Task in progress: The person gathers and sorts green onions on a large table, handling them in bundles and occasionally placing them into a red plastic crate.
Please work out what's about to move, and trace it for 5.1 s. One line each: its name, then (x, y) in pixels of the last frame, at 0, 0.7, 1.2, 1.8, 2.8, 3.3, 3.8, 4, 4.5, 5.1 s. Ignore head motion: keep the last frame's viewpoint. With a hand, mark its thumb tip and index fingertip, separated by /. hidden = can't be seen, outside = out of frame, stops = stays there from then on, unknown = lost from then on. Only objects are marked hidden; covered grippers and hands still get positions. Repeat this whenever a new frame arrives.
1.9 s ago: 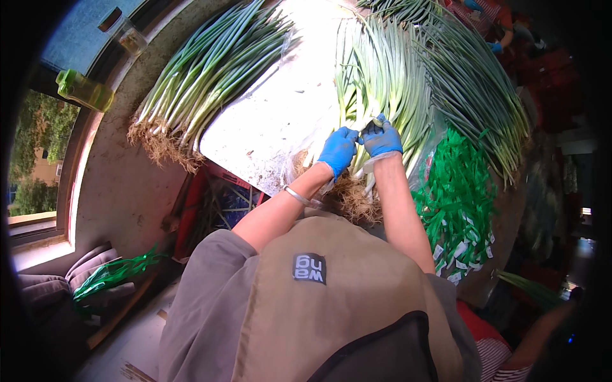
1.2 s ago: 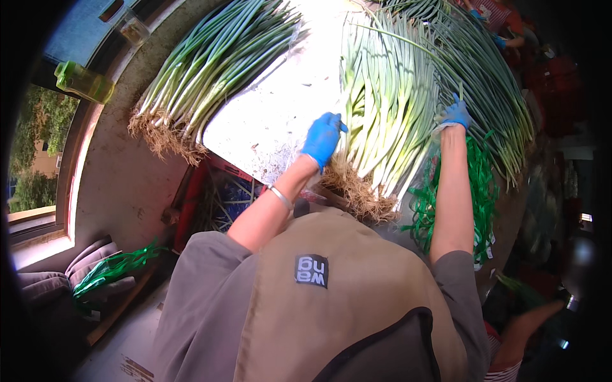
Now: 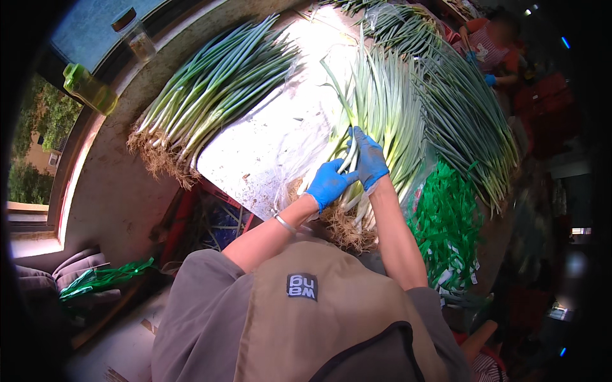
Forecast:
small bunch of green onions: (356, 129) (396, 165) (401, 177) (405, 241) (402, 238) (405, 222) (402, 232) (403, 233) (439, 183) (463, 129)
left hand: (359, 174)/(353, 172) (379, 189)/(381, 192) (395, 215)/(394, 215) (355, 142)/(360, 141) (366, 104)/(373, 100) (360, 91)/(360, 98) (380, 110)/(376, 107) (377, 113)/(373, 112) (301, 80)/(302, 84) (146, 236)/(142, 234)
right hand: (356, 131)/(349, 133) (398, 172)/(390, 167) (395, 193)/(385, 189) (404, 279)/(395, 279) (402, 293)/(395, 292) (403, 287)/(396, 288) (396, 294)/(389, 292) (394, 295)/(388, 290) (481, 223)/(478, 208) (483, 142)/(482, 135)

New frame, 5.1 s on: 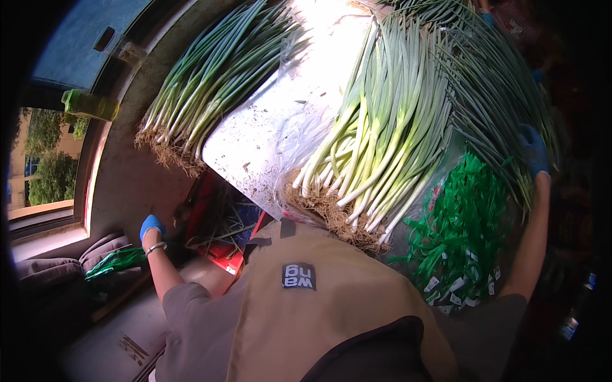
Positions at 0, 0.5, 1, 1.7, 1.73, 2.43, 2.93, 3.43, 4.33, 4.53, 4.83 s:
pair of green onions: hidden (395, 145) (413, 135) (418, 146) (417, 147) (412, 152) (408, 146) (423, 132) hidden hidden hidden
green onion leaf: hidden hidden hidden hidden hidden (278, 58) (156, 171) hidden hidden hidden hidden
single green onion: hidden hidden hidden hidden hidden hidden hidden hidden (331, 143) (325, 141) (303, 117)
left hand: (162, 217)/(159, 215) (355, 170)/(348, 163) (368, 179)/(357, 175) (411, 152)/(404, 161) (410, 152)/(403, 161) (277, 87)/(294, 84) (139, 206)/(148, 207) (302, 195)/(310, 197) (348, 178)/(357, 185) (336, 177)/(348, 178) (281, 179)/(292, 183)
right hand: (524, 139)/(524, 130) (371, 168)/(376, 170) (398, 162)/(397, 150) (407, 179)/(401, 179) (406, 180)/(400, 179) (406, 179)/(399, 170) (394, 181)/(409, 170) (412, 173)/(425, 164) (370, 125)/(370, 141) (411, 113)/(404, 124) (404, 127)/(392, 125)

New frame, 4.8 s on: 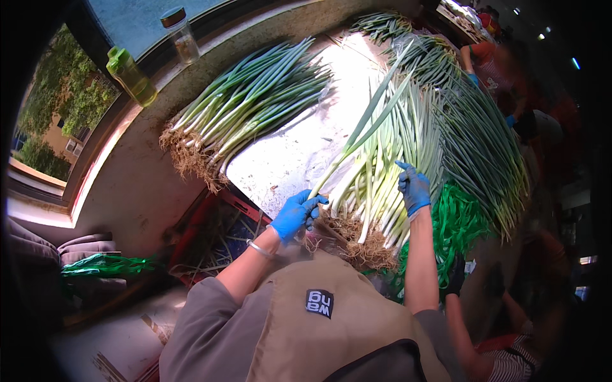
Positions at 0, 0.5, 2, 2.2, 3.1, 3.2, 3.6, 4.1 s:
single green onion: (352, 145) (266, 126) (333, 177) (323, 168) (217, 85) (221, 89) hidden hidden
left hand: (318, 200)/(325, 204) (251, 184)/(258, 186) (257, 204)/(262, 205) (255, 189)/(261, 191) (199, 90)/(197, 85) (255, 101)/(258, 102) (376, 191)/(364, 186) (367, 182)/(356, 185)
right hand: (409, 164)/(399, 163) (304, 212)/(305, 214) (466, 150)/(463, 152) (488, 150)/(484, 146) (365, 188)/(367, 181) (406, 198)/(413, 195) (377, 196)/(387, 196) (446, 209)/(429, 200)

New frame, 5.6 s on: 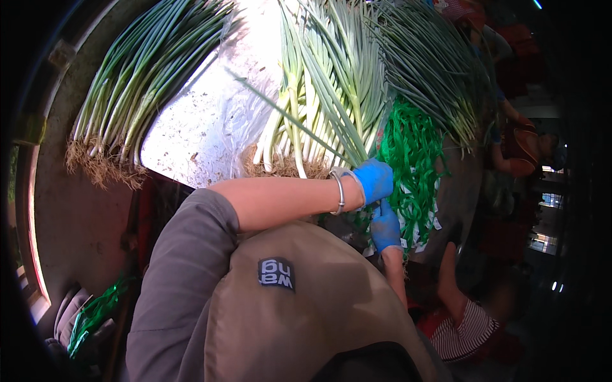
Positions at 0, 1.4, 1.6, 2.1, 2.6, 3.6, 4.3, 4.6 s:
pair of green onions: (359, 151) (377, 169) (381, 178) (385, 194) (382, 206) (361, 169) stops
torn green onion leaves: (292, 117) (218, 155) (205, 144) (217, 94) (224, 89) (198, 98) (182, 169) (182, 166)
left hand: (374, 192)/(373, 185) (326, 103)/(310, 104) (253, 46)/(234, 41) (311, 81)/(325, 80) (326, 100)/(328, 99) (197, 107)/(200, 105) (212, 116)/(209, 121) (211, 115)/(211, 119)
right hand: (376, 204)/(376, 199) (384, 209)/(377, 212) (389, 225)/(383, 227) (397, 249)/(391, 248) (394, 264)/(389, 262) (401, 204)/(397, 207) stops

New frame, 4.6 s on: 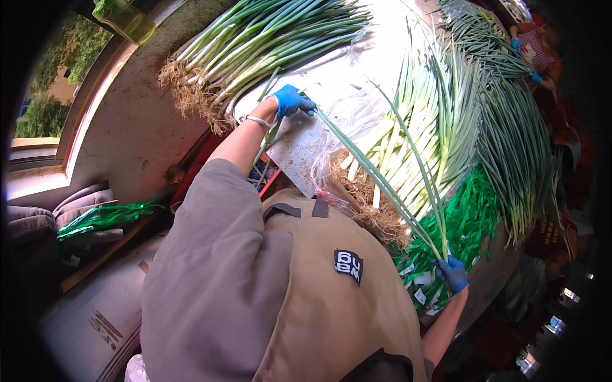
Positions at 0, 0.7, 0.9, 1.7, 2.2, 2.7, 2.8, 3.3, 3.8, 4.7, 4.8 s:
pair of green onions: (421, 215) (428, 217) (427, 216) (422, 205) (451, 185) (485, 142) (518, 147) hidden hidden hidden hidden
torn green onion leaves: (269, 137) (246, 154) (232, 124) (259, 121) (282, 119) (118, 152) (131, 154) hidden hidden hidden hidden
large bunch of green onions: hidden hidden hidden hidden hidden hidden hidden hidden (422, 124) (434, 111) (435, 114)
left hand: (316, 105)/(314, 108) (292, 137)/(291, 133) (285, 138)/(285, 138) (360, 83)/(360, 85) (302, 90)/(298, 101) (116, 159)/(123, 157) (131, 177)/(120, 145) (371, 136)/(364, 129) (378, 139)/(380, 133) (378, 172)/(385, 171) (377, 173)/(381, 174)
right hand: (441, 261)/(435, 262) (444, 260)/(438, 262) (445, 256)/(439, 259) (445, 252)/(443, 255) (476, 214)/(476, 208) (521, 181)/(522, 171) (543, 191)/(549, 182) (390, 159)/(396, 154) (405, 154)/(405, 152) (417, 148)/(408, 140) (418, 150)/(410, 143)

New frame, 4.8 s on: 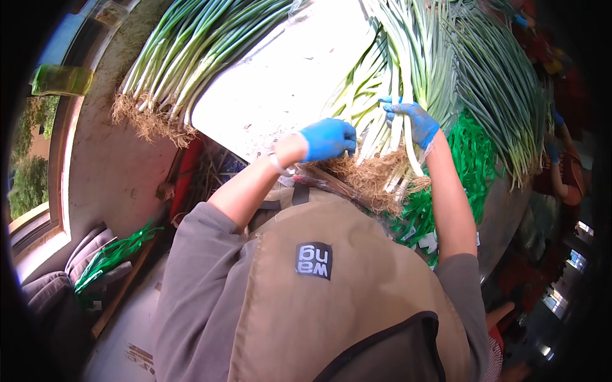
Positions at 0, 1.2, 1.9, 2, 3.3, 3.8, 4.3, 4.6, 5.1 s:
large bunch of green onions: (402, 65) (432, 99) (409, 162) (410, 164) (392, 152) (405, 152) (402, 149) (396, 156) (418, 184)
green onion leaf with curled end: hidden hidden hidden hidden (334, 130) (350, 122) (338, 131) (339, 139) (450, 155)
left hand: (348, 144)/(354, 144) (392, 139)/(394, 142) (402, 89)/(409, 90) (403, 91)/(410, 92) (401, 198)/(401, 192) (415, 183)/(415, 180) (408, 189)/(408, 185) (417, 212)/(416, 205) (422, 155)/(409, 140)
right hand: (391, 109)/(381, 102) (429, 175)/(428, 165) (414, 264)/(420, 255) (414, 264)/(420, 255) (416, 256)/(422, 250) (413, 258)/(418, 249) (413, 255)/(417, 247) (412, 255)/(416, 249) (420, 267)/(425, 259)

